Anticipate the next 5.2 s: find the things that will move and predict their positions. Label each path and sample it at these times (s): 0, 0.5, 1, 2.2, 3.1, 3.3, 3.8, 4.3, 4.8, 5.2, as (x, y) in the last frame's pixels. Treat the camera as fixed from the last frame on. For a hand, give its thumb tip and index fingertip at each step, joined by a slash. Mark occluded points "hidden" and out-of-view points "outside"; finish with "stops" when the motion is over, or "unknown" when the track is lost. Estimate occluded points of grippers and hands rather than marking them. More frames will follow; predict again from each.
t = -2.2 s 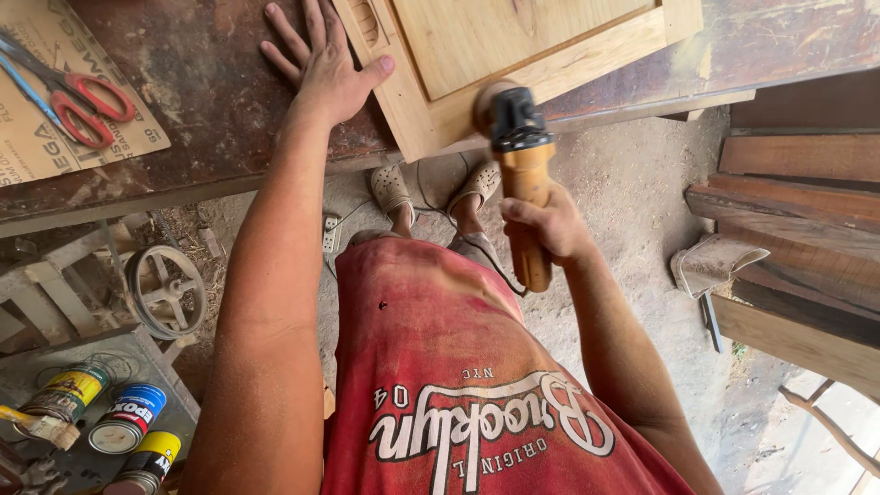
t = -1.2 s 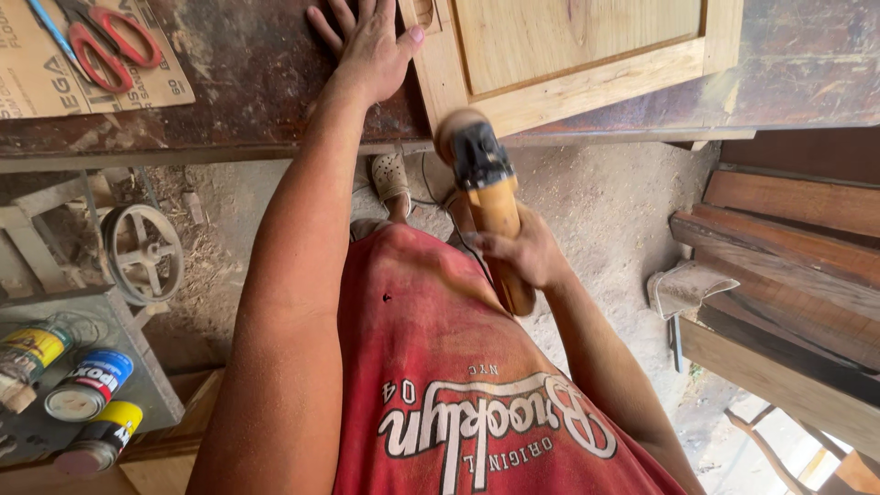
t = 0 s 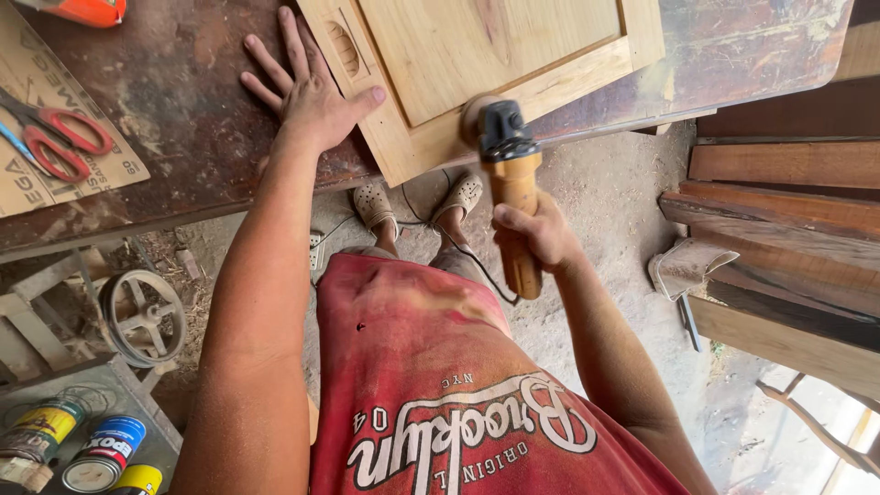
orange and black angle grinder: (512, 186) (532, 166) (577, 149) (662, 120) (669, 138) (636, 152) (473, 214) (484, 212) (549, 175) (671, 129)
wooden cabinet door with a knot: (481, 58) (478, 38) (483, 40) (481, 19) (486, 30) (493, 48) (514, 54) (514, 54) (514, 54) (513, 43)
left hand: (383, 97)/(298, 19) (391, 95)/(305, 15) (391, 94)/(308, 14) (391, 96)/(308, 13) (389, 95)/(310, 14) (387, 94)/(317, 14) (326, 165)/(306, 109) (291, 226)/(278, 238) (434, 214)/(424, 162) (483, 177)/(466, 118)
right hand: (495, 212)/(497, 203) (517, 193)/(520, 185) (563, 170)/(562, 164) (648, 135)/(643, 135) (652, 152)/(645, 152) (622, 168)/(617, 167) (464, 243)/(464, 226) (473, 239)/(472, 224) (539, 194)/(540, 186) (662, 150)/(656, 146)

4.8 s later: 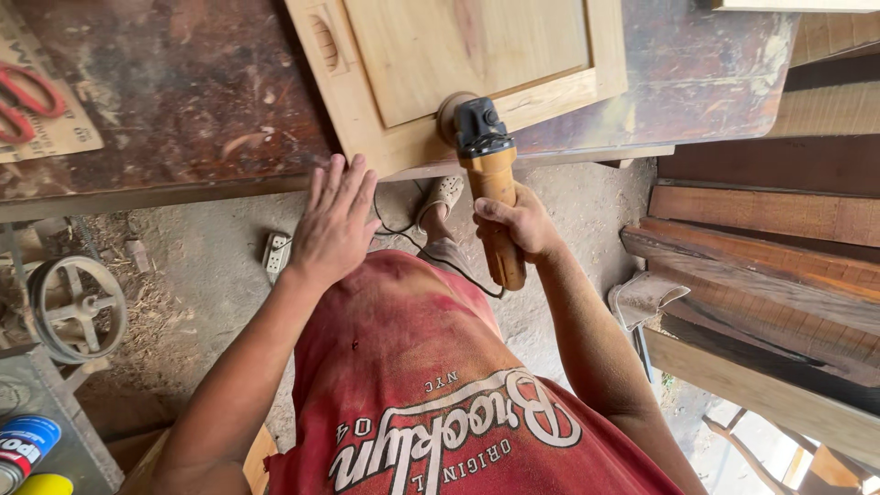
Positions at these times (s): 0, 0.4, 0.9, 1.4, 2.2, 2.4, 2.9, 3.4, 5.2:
orange and black angle grinder: (491, 186) (607, 148) (608, 156) (643, 152) (391, 167) (392, 149) (442, 207) (541, 201) (492, 229)
wooden cabinet door with a knot: (465, 66) (459, 60) (493, 36) (493, 46) (413, 32) (413, 32) (413, 32) (485, 54) (429, 94)
left hand: (380, 220)/(370, 168) (433, 187)/(415, 129) (449, 186)/(427, 127) (391, 216)/(355, 175) (272, 310)/(270, 284) (272, 295)/(275, 271) (281, 256)/(283, 237) (417, 204)/(412, 167) (363, 161)/(323, 140)
right hand: (481, 203)/(484, 197) (599, 167)/(595, 164) (611, 177)/(604, 167) (633, 171)/(621, 163) (400, 208)/(396, 180) (400, 190)/(402, 169) (444, 242)/(437, 215) (542, 230)/(535, 210) (511, 267)/(492, 239)

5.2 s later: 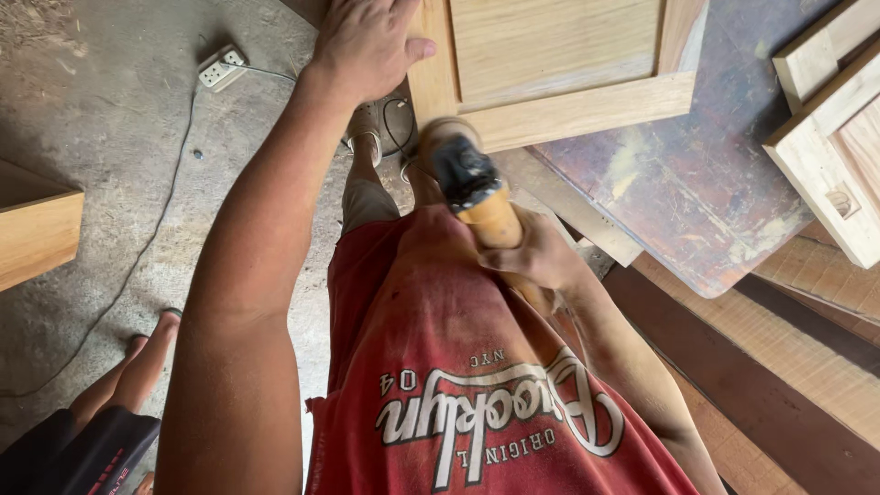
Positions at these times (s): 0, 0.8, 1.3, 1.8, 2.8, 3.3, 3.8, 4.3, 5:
orange and black angle grinder: (491, 220) (662, 189) (493, 218) (487, 220) (697, 235) (661, 220) (518, 143) (508, 99) (581, 50)
wooden cabinet door with a knot: (557, 55) (531, 57) hidden hidden (555, 16) (547, 53) (585, 33) (576, 47) (569, 66)
right hand: (482, 266)/(480, 228) (635, 208)/(633, 196) (475, 258)/(481, 235) (463, 255)/(470, 233) (683, 266)/(669, 233) (648, 256)/(634, 222) (512, 197)/(509, 166) (502, 150)/(498, 111) (580, 97)/(566, 57)

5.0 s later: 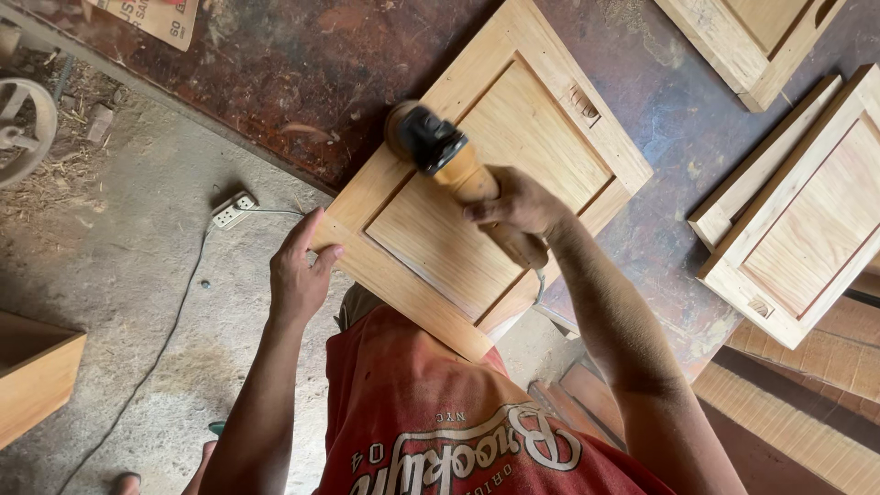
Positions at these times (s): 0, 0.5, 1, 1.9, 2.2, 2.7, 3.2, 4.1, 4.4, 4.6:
orange and black angle grinder: (470, 183) (589, 86) (542, 262) (604, 371) (602, 355) (629, 310) (628, 317) (643, 307) stops
wooden cabinet door with a knot: (488, 186) (492, 189) (473, 189) (473, 189) (473, 189) (470, 202) (480, 213) (504, 175) (520, 138) (570, 117)
left hand: (343, 247)/(319, 208) (358, 242)/(342, 218) (500, 368)/(515, 364) (553, 456)/(546, 403) (562, 431)/(553, 403) (390, 346)/(418, 307) (413, 324)/(450, 312) (495, 344)/(556, 334) (555, 271)/(618, 269) (621, 166)/(750, 127)
right hand: (471, 216)/(464, 186) (578, 114)/(569, 104) (526, 297)/(520, 260) (603, 420)/(600, 368) (603, 386)/(601, 344) (615, 337)/(642, 331) (612, 344)/(641, 336) (577, 379)/(616, 360) (587, 371)/(620, 345) (631, 358)/(682, 334)

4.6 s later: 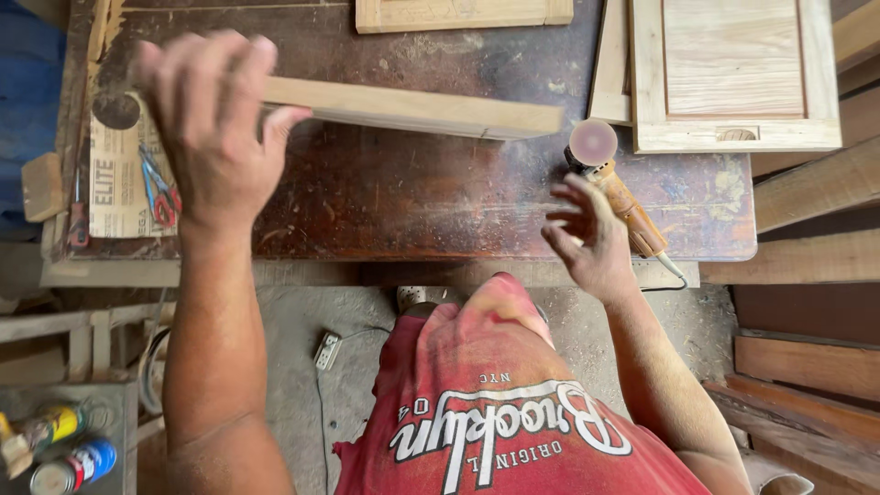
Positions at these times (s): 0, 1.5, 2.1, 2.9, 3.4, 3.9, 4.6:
wooden cabinet door with a knot: (378, 110) (437, 181) (460, 139) outside outside (821, 31) (703, 98)
left hand: (304, 109)/(265, 41) (325, 224)/(318, 178) (330, 236)/(337, 195) (613, 155)/(602, 94) (455, 271)/(435, 253) (468, 274)/(449, 253) (443, 160)/(434, 137)
right hand: (548, 228)/(574, 179) (521, 293)/(525, 263) (591, 358)/(593, 278) outside outside outside (878, 226)/(874, 230)

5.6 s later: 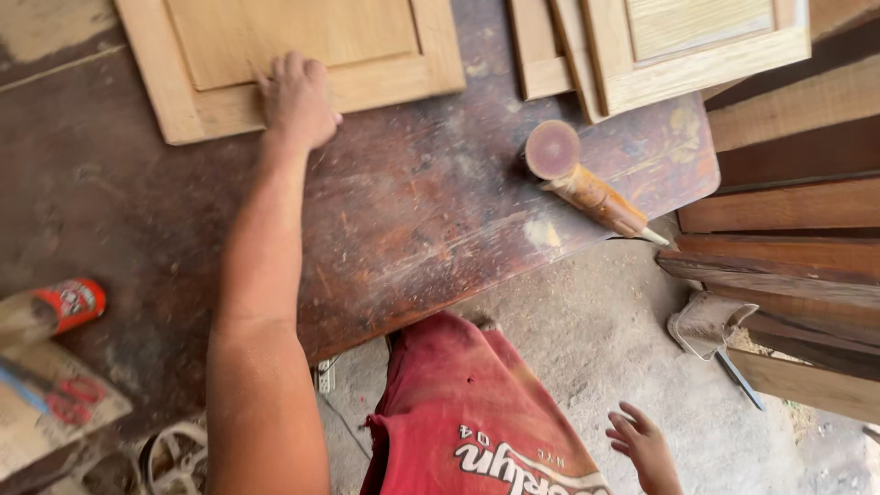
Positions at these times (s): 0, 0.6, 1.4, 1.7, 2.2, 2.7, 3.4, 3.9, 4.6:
orange and black angle grinder: (588, 193) (588, 193) (582, 239) (580, 290) (603, 341) (601, 362) (628, 345) (536, 438) outside
plain tan wooden cabinet door: (291, 41) (347, 181) (357, 257) (357, 257) (357, 257) (357, 257) (333, 351) (283, 314) (337, 302)
left hand: (335, 117)/(313, 71) (384, 295)/(364, 264) (536, 346)/(506, 317) (608, 366)/(572, 329) (574, 442)/(576, 405) (557, 447)/(578, 417) (307, 480)/(294, 466) (243, 457)/(217, 462) (293, 436)/(275, 445)
right hand: (618, 417)/(621, 404) (644, 237)/(671, 210) (582, 284)/(568, 244) (588, 369)/(556, 313) (575, 362)/(571, 318) (581, 389)/(570, 343) (617, 383)/(597, 334) outside/(502, 428) outside

